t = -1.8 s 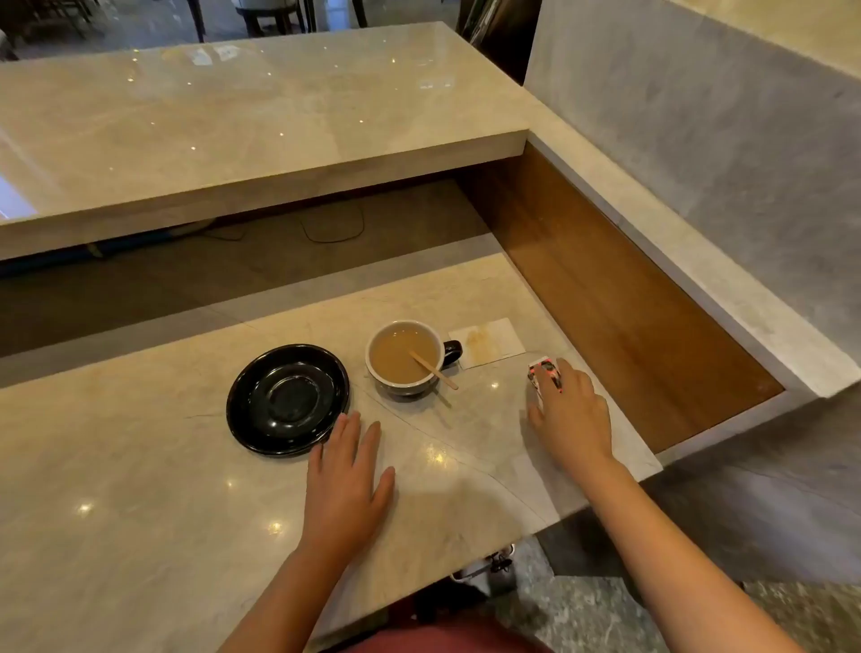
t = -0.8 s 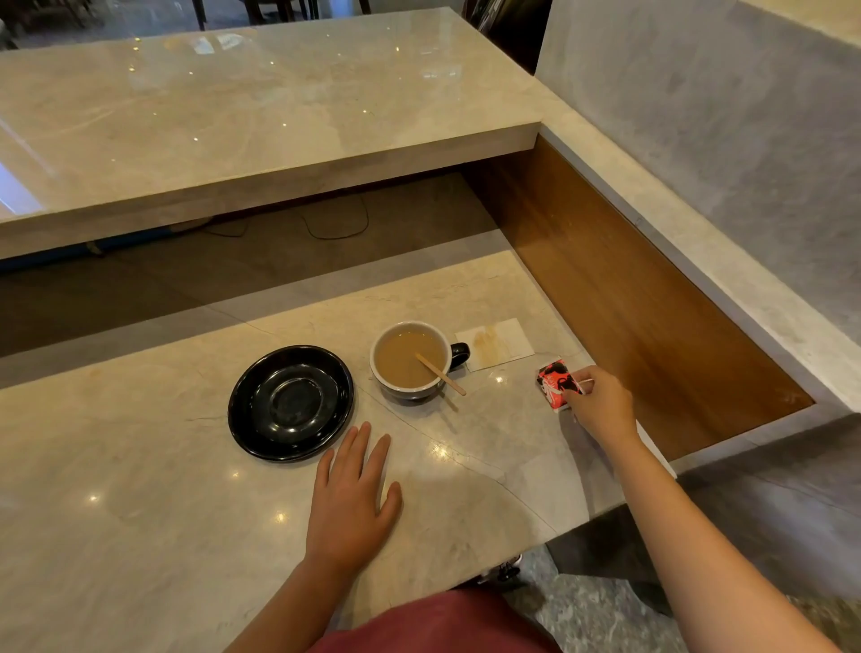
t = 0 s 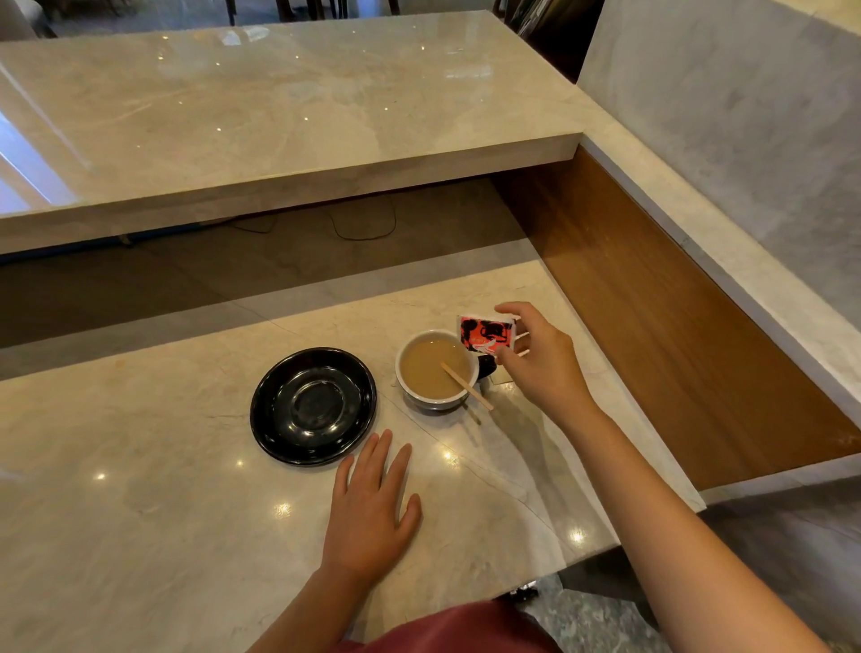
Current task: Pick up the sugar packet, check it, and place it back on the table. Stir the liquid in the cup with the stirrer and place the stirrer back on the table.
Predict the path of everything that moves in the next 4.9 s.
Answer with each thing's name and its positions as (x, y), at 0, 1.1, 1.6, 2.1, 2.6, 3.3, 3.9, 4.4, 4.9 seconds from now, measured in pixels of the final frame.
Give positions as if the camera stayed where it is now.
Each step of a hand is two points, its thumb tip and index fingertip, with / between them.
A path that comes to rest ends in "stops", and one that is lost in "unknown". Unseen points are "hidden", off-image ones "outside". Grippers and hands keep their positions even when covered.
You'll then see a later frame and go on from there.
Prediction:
red and black sugar packet: (487, 335) (497, 335) (552, 341) (590, 393) (588, 401) stops
wooden stirrer: (465, 385) (465, 385) (465, 385) (465, 385) (465, 385) (465, 385) (454, 358) (476, 362) (440, 351)
right hand: (497, 347)/(495, 309) (510, 348)/(518, 335) (551, 360)/(555, 350) (607, 407)/(607, 398) (603, 407)/(613, 392) (512, 425)/(518, 382) (465, 356)/(461, 345) (495, 354)/(488, 352) (457, 347)/(450, 339)

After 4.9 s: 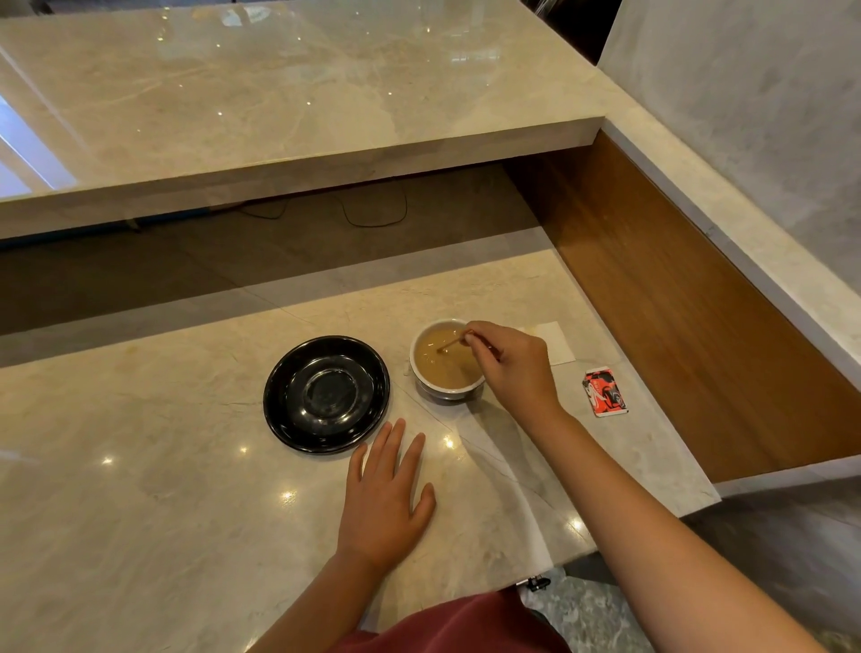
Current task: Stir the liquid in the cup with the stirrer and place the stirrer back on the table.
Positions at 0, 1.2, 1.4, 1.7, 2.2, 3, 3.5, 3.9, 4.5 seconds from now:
wooden stirrer: (456, 341) (500, 338) (498, 359) (464, 354) (499, 340) (481, 334) (500, 364) (536, 353) (571, 338)
right hand: (474, 336)/(467, 328) (523, 332)/(510, 333) (520, 351)/(508, 351) (490, 341)/(480, 343) (522, 329)/(510, 332) (504, 326)/(494, 330) (528, 348)/(516, 351) (582, 337)/(570, 340) (591, 344)/(584, 335)

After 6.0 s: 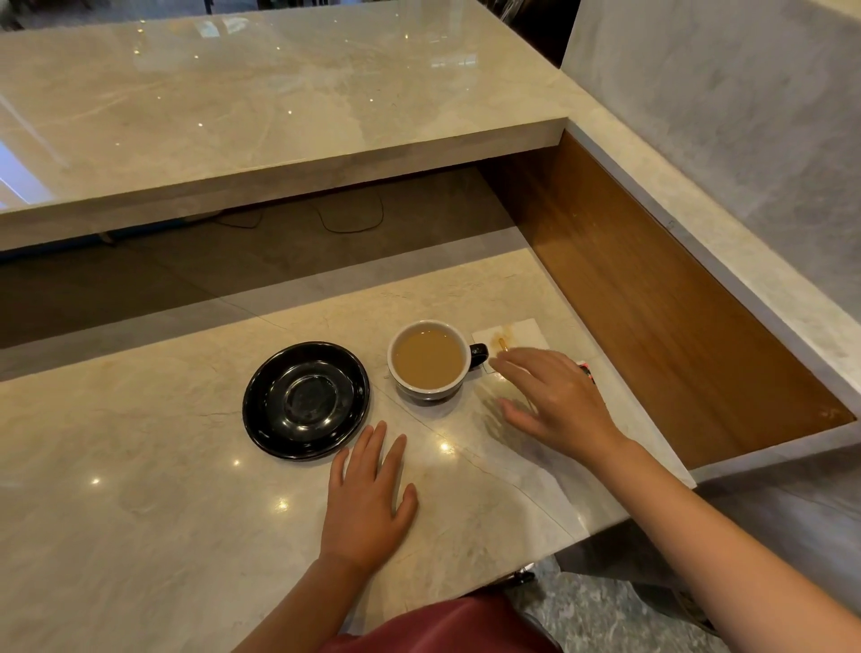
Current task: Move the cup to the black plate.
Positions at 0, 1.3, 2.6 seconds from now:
black coffee cup with white rim: (429, 359) (398, 356) (293, 387)
right hand: (494, 396)/(489, 355) (386, 398)/(363, 324) (287, 427)/(261, 356)

